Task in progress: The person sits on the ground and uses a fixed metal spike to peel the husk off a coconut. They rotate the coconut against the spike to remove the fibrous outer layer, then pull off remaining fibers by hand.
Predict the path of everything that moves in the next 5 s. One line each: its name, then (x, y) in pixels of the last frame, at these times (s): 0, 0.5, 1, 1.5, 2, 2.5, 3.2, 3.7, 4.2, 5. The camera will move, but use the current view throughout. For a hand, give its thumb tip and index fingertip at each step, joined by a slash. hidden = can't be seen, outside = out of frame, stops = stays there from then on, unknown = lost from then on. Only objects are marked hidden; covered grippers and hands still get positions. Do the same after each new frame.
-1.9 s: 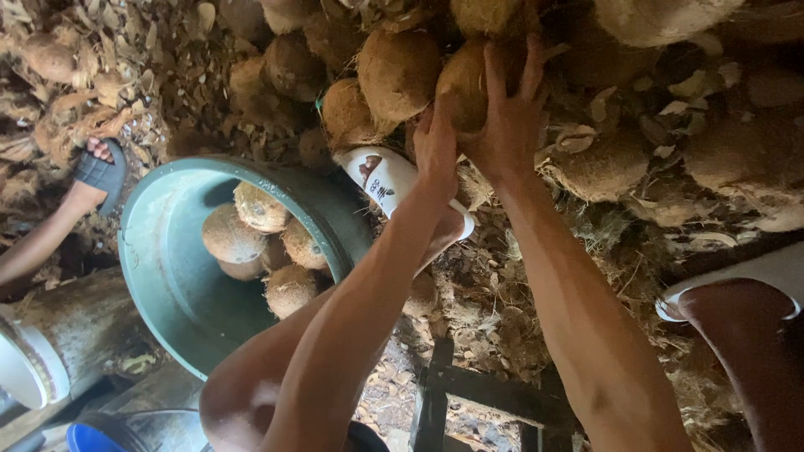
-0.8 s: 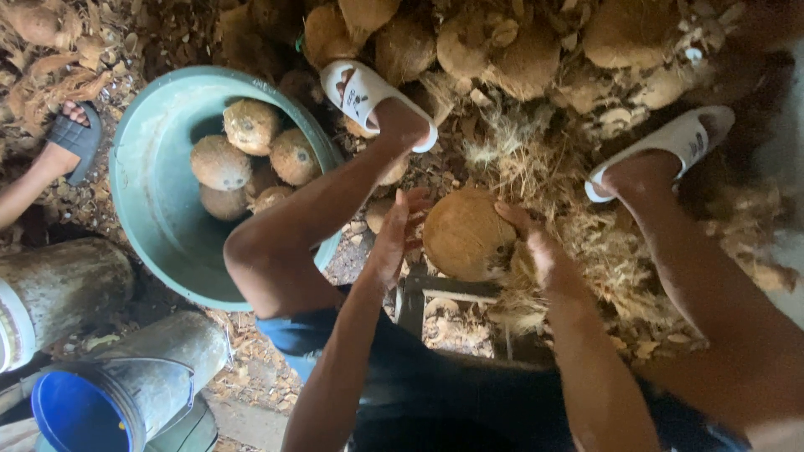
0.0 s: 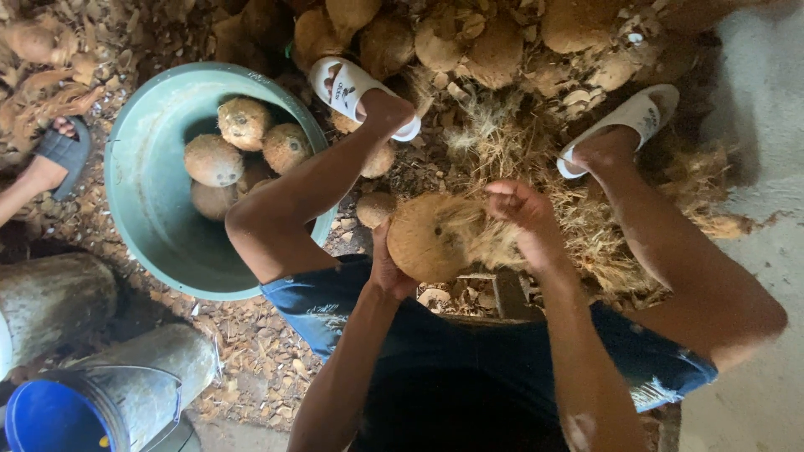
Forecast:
brown fibrous coconut: (431, 237) (430, 256) (453, 236) (444, 246) (438, 229) (425, 226) (438, 229) (427, 225) (422, 225) (425, 217)
tuft of coconut fibers: hidden hidden hidden hidden hidden hidden hidden (489, 277) (497, 262) (549, 163)
left hand: (384, 213)/(431, 205) (378, 223)/(436, 216) (412, 207)/(456, 207) (411, 216)/(443, 214) (399, 210)/(428, 198) (390, 208)/(414, 195) (389, 210)/(425, 200) (386, 216)/(423, 205) (381, 211)/(422, 200) (390, 199)/(424, 192)
right hand: (490, 200)/(486, 186) (475, 233)/(477, 249) (499, 201)/(493, 207) (467, 229)/(472, 206) (463, 287)/(473, 260) (431, 258)/(440, 270) (476, 282)/(471, 253) (487, 284)/(486, 297) (508, 268)/(484, 262) (557, 154)/(547, 152)

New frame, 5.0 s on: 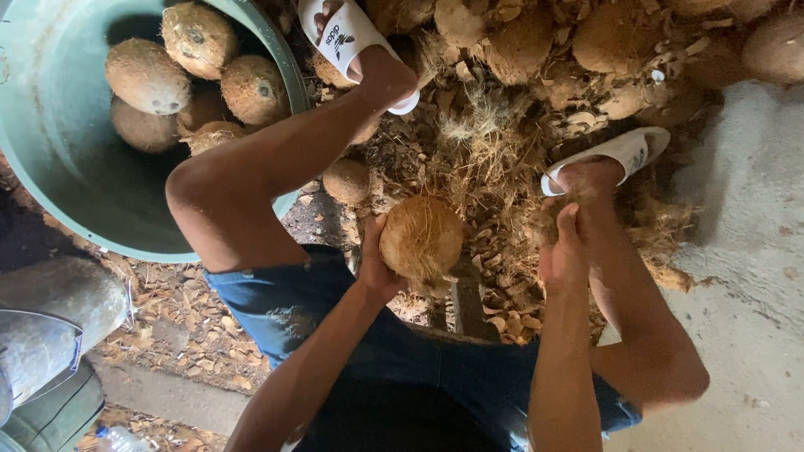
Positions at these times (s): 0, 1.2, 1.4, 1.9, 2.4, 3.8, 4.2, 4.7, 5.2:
brown fibrous coconut: (421, 239) (427, 230) (427, 233) (434, 241) (458, 281) (430, 293) stops
tuft of coconut fibers: (562, 211) (533, 115) (536, 110) hidden hidden hidden hidden hidden hidden
left hand: (386, 212)/(423, 207) (393, 207)/(423, 207) (392, 208)/(423, 212) (397, 212)/(437, 212) (430, 247)/(448, 227) (435, 268)/(438, 245) stops
right hand: (574, 205)/(562, 197) (522, 126)/(531, 125) (536, 123)/(543, 125) (481, 220)/(476, 190) (437, 328)/(502, 254) (451, 291)/(443, 302) (452, 286)/(447, 291) (430, 313)/(425, 305) (457, 286)/(444, 289)

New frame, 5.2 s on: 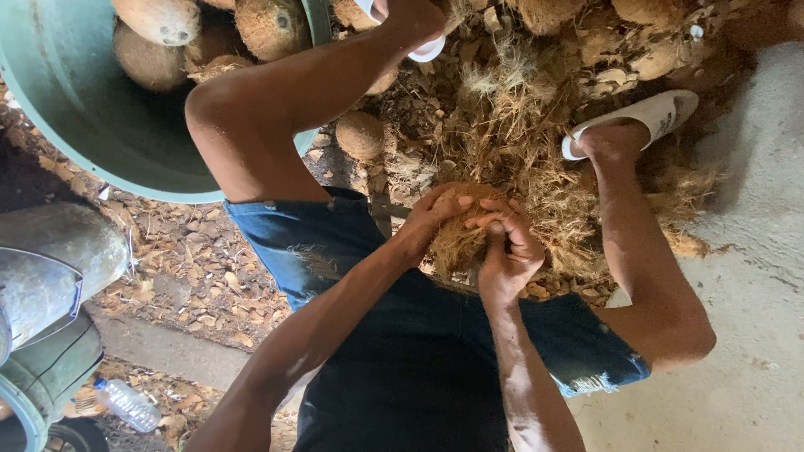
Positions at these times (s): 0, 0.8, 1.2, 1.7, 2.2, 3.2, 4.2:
tuft of coconut fibers: hidden hidden hidden hidden (523, 217) (569, 179) (621, 124)
left hand: (473, 196)/(471, 182) (465, 187)/(470, 174) (464, 187)/(468, 172) (472, 190)/(472, 174) (466, 189)/(471, 172) (468, 205)/(473, 186) (436, 173)/(473, 174)
right hand: (495, 217)/(481, 220) (485, 259)/(490, 199) (463, 231)/(466, 227) (503, 214)/(488, 223) (514, 226)/(511, 195) (555, 178)/(553, 185) (607, 122)/(602, 128)

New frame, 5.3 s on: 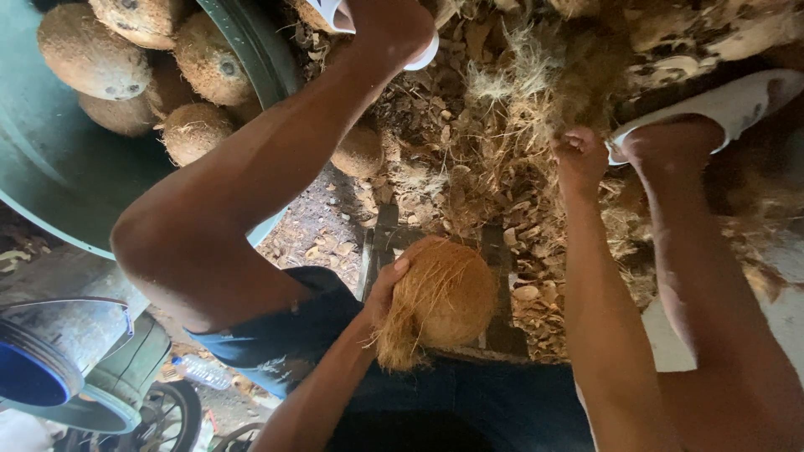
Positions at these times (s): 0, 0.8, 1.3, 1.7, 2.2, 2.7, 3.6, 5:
brown fibrous coconut: (445, 294) (451, 297) (475, 369) (469, 403) (449, 431) (451, 434) (468, 420) (473, 443)
left hand: (405, 258)/(444, 235) (411, 254)/(443, 234) (443, 353)/(460, 279) (439, 390)/(471, 323) (443, 393)/(453, 323) (438, 410)/(455, 323) (454, 387)/(468, 316) (466, 413)/(477, 335)
right hand: (556, 138)/(569, 131) (515, 183)/(522, 167) (532, 445)/(481, 301) (527, 438)/(524, 350) outside outside outside outside

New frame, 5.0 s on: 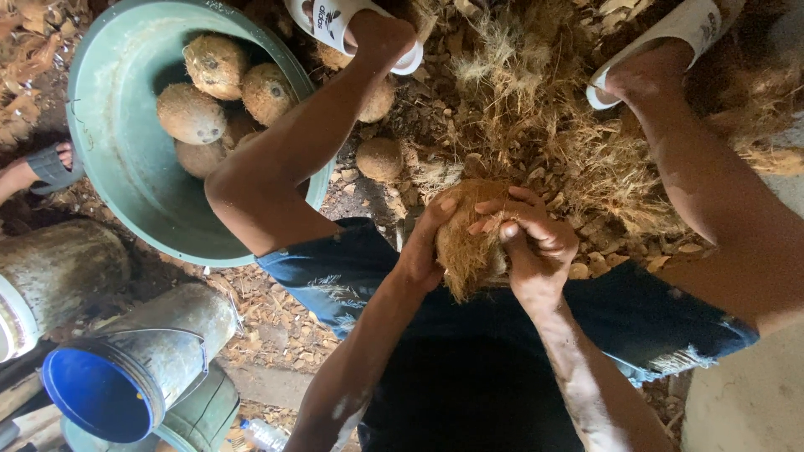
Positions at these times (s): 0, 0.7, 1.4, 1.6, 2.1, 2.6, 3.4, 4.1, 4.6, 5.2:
brown fibrous coconut: (477, 229) (481, 228) (465, 222) (470, 225) (474, 226) (470, 243) (472, 253) (461, 246) (462, 251) (448, 244)
tuft of coconut fibers: hidden hidden hidden hidden (546, 172) (589, 133) (595, 106) hidden hidden hidden
left hand: (460, 191)/(474, 174) (458, 191)/(474, 173) (438, 188)/(461, 168) (441, 191)/(467, 171) (438, 200)/(465, 171) (433, 244)/(471, 193) (440, 231)/(483, 202) (404, 237)/(467, 197) (398, 242)/(474, 189) (400, 245)/(476, 188)
right hand: (508, 220)/(487, 215) (551, 211)/(527, 215) (473, 264)/(472, 216) (463, 249)/(468, 233) (551, 179)/(537, 188) (592, 143)/(570, 136) (591, 118)/(600, 91) (505, 207)/(508, 203) (534, 173)/(518, 192) (505, 225)/(502, 201)

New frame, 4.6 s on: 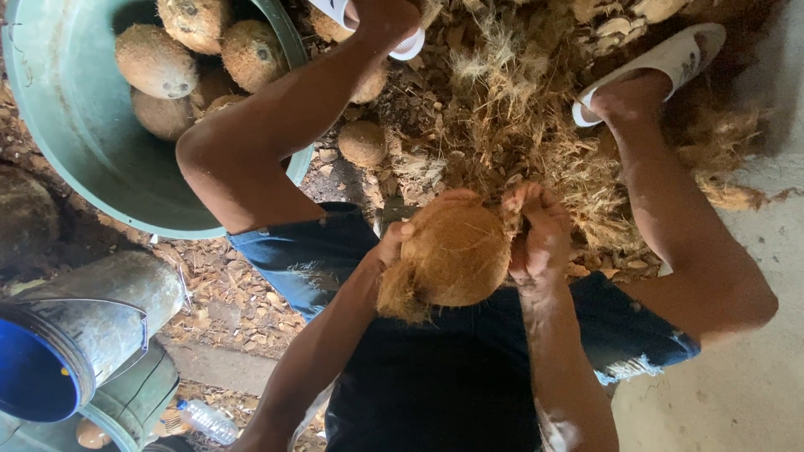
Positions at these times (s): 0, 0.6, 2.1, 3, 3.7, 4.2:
right hand: (535, 185)/(516, 201) (505, 232)/(502, 208) (487, 211)/(477, 182) (505, 173)/(499, 186) (509, 157)/(497, 176) (556, 161)/(530, 171)

